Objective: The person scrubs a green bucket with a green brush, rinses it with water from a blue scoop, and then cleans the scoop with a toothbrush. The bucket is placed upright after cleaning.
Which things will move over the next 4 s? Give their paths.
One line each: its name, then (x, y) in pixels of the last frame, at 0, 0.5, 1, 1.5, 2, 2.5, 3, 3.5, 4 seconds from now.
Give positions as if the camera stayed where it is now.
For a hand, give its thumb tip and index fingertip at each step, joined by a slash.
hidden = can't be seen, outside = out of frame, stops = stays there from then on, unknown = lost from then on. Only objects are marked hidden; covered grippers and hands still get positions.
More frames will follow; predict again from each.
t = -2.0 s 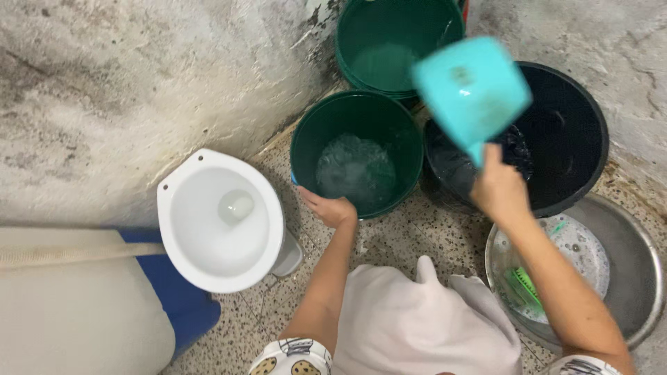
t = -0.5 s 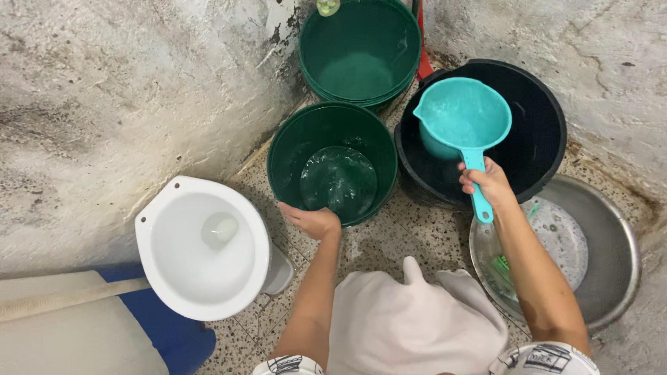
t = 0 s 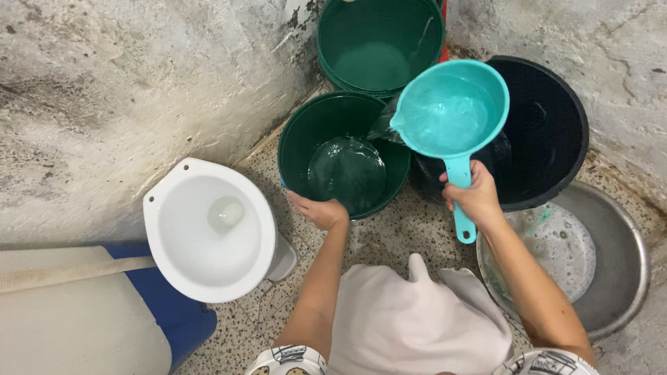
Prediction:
turquoise plastic water scoop: (453, 115) (434, 113) (477, 97) (473, 141) (461, 141) (495, 114) (450, 114) (379, 127) (522, 143)
right hand: (446, 189)/(456, 173) (434, 185)/(438, 167) (480, 177)/(487, 156) (459, 178)/(464, 174) (454, 160)/(456, 158) (494, 175)/(499, 161) (451, 193)/(458, 175) (424, 192)/(422, 179) (496, 171)/(500, 178)

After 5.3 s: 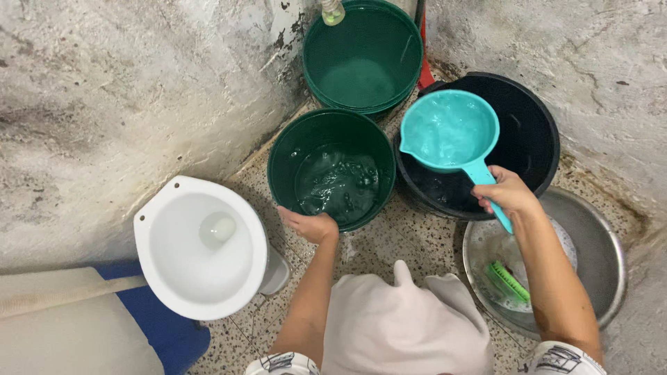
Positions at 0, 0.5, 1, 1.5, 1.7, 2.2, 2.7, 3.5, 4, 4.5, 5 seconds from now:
turquoise plastic water scoop: (450, 133) (422, 127) (376, 142) (573, 105) (602, 127) (636, 147) (644, 131) outside (378, 15) (309, 36) (289, 30)
large black bucket: (495, 151) (495, 151) (495, 151) (495, 151) (495, 151) (505, 139) (510, 126) (470, 128) (467, 128) (458, 126) (453, 129)
green plastic bucket: (331, 170) (335, 168) (329, 172) (332, 169) (330, 169) (328, 165) (328, 165) (328, 165) (328, 165) (328, 165) (314, 163)
left hand: (317, 217)/(276, 207) (313, 218)/(277, 207) (317, 218)/(277, 209) (316, 217)/(278, 208) (316, 217)/(277, 208) (431, 184)/(426, 194) (439, 163)/(426, 148) (393, 189)/(367, 168) (374, 190)/(354, 176) (368, 185)/(374, 190) (352, 201)/(349, 203)
right hand: (474, 193)/(478, 182) (442, 189)/(454, 171) (424, 207)/(418, 194) (519, 175)/(535, 168) (531, 185)/(555, 170) (558, 178)/(575, 168) (571, 158)/(582, 155) (485, 113)/(501, 106) (365, 132)/(384, 107) (322, 136)/(343, 116) (310, 133)/(328, 116)

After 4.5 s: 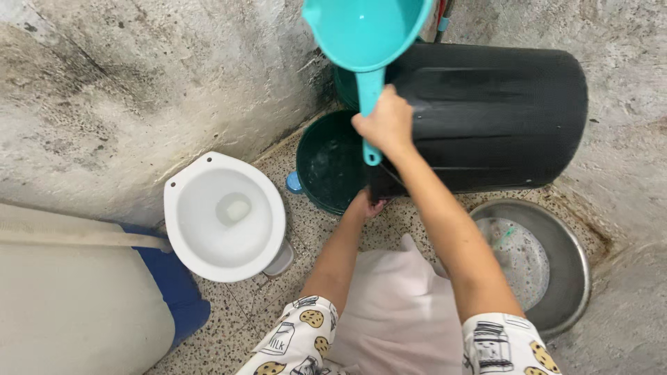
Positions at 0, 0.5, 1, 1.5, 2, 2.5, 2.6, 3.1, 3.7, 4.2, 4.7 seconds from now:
turquoise plastic water scoop: (368, 31) (354, 24) (575, 41) (647, 152) (603, 175) (555, 197) (556, 207) (563, 187) (504, 136) (511, 144) (502, 146)
large black bucket: (474, 120) (490, 122) (505, 105) (522, 126) (517, 108) (607, 190) stops
green plastic bucket: (336, 164) (333, 159) (353, 159) (355, 155) (356, 154) (363, 151) (367, 149) (388, 157) stops
round metal basin: (518, 269) (518, 269) (518, 269) (518, 269) (518, 269) (518, 269) (518, 269) (518, 269) (533, 274) (512, 280) (507, 285)
green scrub brush: (500, 284) (500, 284) (500, 284) (500, 284) (500, 284) (500, 284) (500, 284) (500, 284) (500, 284) (500, 284) (478, 296)
left hand: (383, 180)/(387, 185) (366, 193)/(362, 195) (368, 193)/(361, 196) (365, 188)/(358, 193) (360, 189)/(355, 194) (363, 186)/(356, 190) (368, 180)/(362, 180) (516, 236)/(517, 201) (490, 200)/(499, 181) (498, 200)/(509, 183) (485, 196)/(494, 185)
right hand: (363, 114)/(382, 100) (353, 110)/(370, 98) (515, 91)/(529, 85) (575, 151)/(582, 158) (538, 151)/(536, 158) (505, 188)/(518, 187) (495, 200)/(513, 202) (484, 229)/(502, 220) (471, 290)/(470, 288) (436, 285)/(440, 277) (460, 306)/(464, 305)

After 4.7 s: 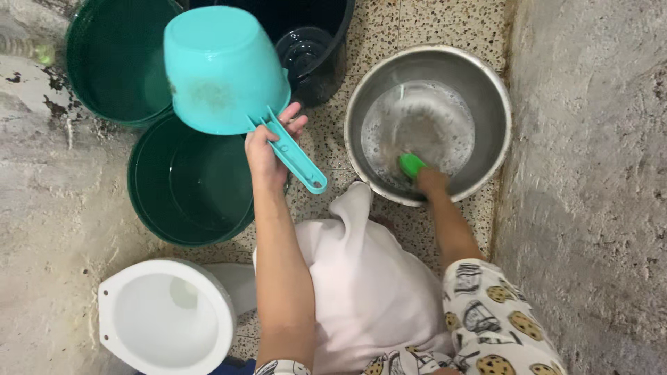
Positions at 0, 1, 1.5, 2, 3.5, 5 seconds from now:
turquoise plastic water scoop: (227, 75) (260, 56) (284, 40) (303, 33) (405, 81) (402, 6)
green scrub brush: (413, 166) (474, 217) stops
white and green toothbrush: (401, 96) (412, 130) (412, 136) (372, 165) (420, 256) (440, 166)
left hand: (273, 134)/(279, 106) (288, 126)/(305, 102) (298, 129)/(313, 112) (349, 106)/(329, 79) (404, 133)/(399, 135) (371, 109)/(392, 84)
right hand: (415, 181)/(420, 174) (423, 149)/(417, 139) (417, 166)/(418, 160) (399, 125)/(396, 124) (437, 139)/(427, 138) (433, 151)/(437, 147)

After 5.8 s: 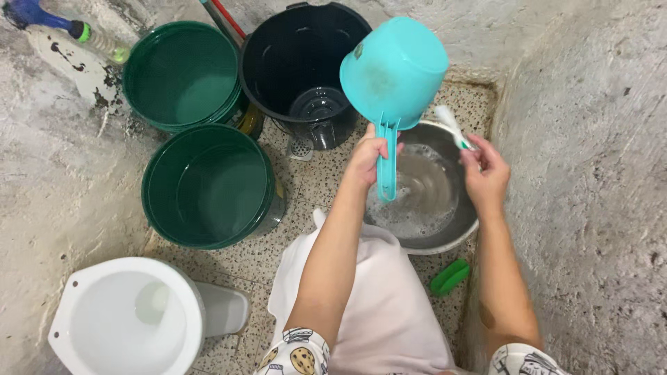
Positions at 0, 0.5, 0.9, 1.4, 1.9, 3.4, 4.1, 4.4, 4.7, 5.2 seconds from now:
turquoise plastic water scoop: (394, 76) (386, 75) (366, 68) (369, 69) (395, 74) (405, 85) (404, 79) (389, 70) (387, 77) (366, 72)
white and green toothbrush: (457, 135) (418, 144) (408, 149) (405, 149) (438, 108) (430, 131) (435, 117) (427, 132) (446, 111) (419, 150)
left hand: (385, 153)/(389, 118) (397, 154)/(387, 122) (395, 150)/(378, 117) (394, 148)/(379, 115) (386, 145)/(383, 103) (387, 145)/(388, 110) (388, 142)/(386, 103) (388, 142)/(374, 99) (380, 131)/(376, 100) (357, 115)/(368, 106)
right hand: (462, 155)/(465, 140) (432, 167)/(425, 148) (416, 174)/(411, 150) (415, 177)/(407, 153) (443, 111)/(431, 120) (431, 140)/(424, 135) (440, 129)/(416, 127) (427, 133)/(421, 128) (441, 121)/(423, 126) (420, 156)/(423, 145)

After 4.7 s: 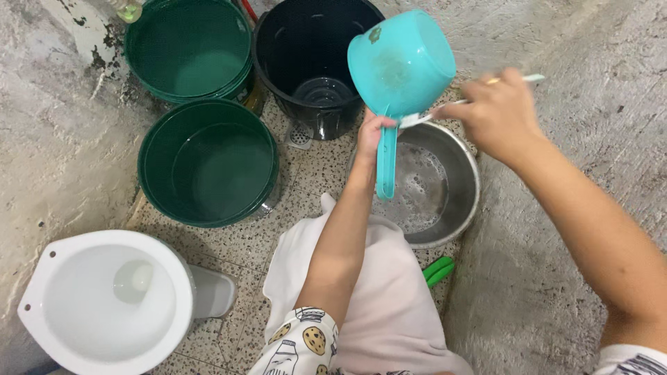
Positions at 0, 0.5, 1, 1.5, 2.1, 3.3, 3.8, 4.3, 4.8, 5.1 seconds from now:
turquoise plastic water scoop: (401, 68) (382, 59) (385, 53) (399, 54) (379, 53) (353, 47) (354, 51) (340, 51) (347, 51) (324, 53)
white and green toothbrush: (462, 103) (425, 141) (416, 143) (416, 144) (425, 143) (389, 207) (406, 116) (411, 137) (407, 138) (416, 157)
left hand: (387, 120)/(385, 89) (368, 100)/(378, 93) (372, 101)/(380, 92) (380, 103)/(386, 95) (376, 101)/(381, 95) (359, 109)/(352, 94) (375, 107)/(377, 96) (372, 101)/(377, 94) (373, 99)/(384, 97) (365, 97)/(379, 96)
right hand: (455, 113)/(438, 115) (425, 147)/(429, 137) (432, 167)/(422, 137) (423, 171)/(419, 141) (414, 164)/(412, 149) (392, 190)/(389, 181) (401, 124)/(391, 118) (427, 158)/(418, 137) (415, 162)/(414, 145) (422, 175)/(419, 157)

